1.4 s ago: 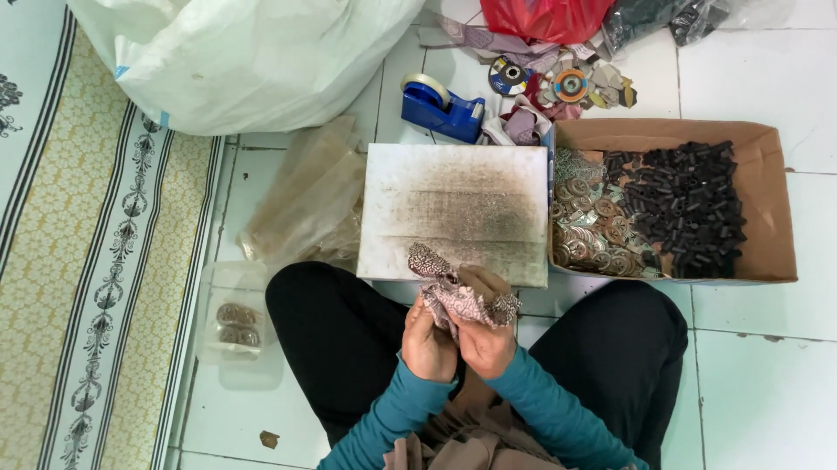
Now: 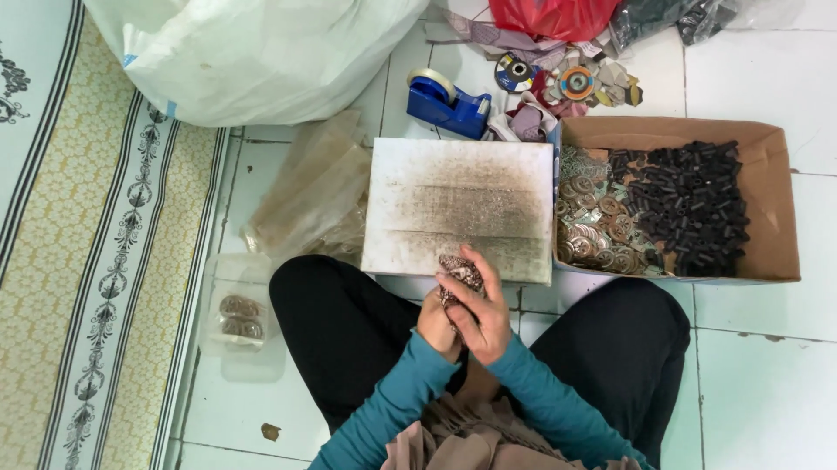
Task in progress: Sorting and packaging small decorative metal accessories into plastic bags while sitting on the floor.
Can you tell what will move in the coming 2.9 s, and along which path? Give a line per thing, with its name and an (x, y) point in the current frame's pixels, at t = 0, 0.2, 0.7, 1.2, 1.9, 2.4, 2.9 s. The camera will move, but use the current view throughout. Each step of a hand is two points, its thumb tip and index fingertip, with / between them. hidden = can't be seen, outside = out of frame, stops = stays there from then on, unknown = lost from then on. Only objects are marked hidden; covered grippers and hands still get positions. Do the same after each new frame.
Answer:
pink patterned cloth: (459, 279) (487, 298) (496, 288) (534, 266) (497, 251) (496, 256) (498, 249)
left hand: (459, 283)/(466, 280) (495, 290)/(501, 283) (510, 320)/(494, 285) (524, 306)/(501, 254) (491, 234)/(488, 251) (485, 255)/(494, 250) (482, 255)/(476, 254)
right hand: (454, 304)/(442, 272) (492, 266)/(489, 285) (503, 253)/(510, 287) (545, 243)/(564, 225) (488, 265)/(493, 250) (509, 254)/(503, 253) (524, 240)/(518, 231)

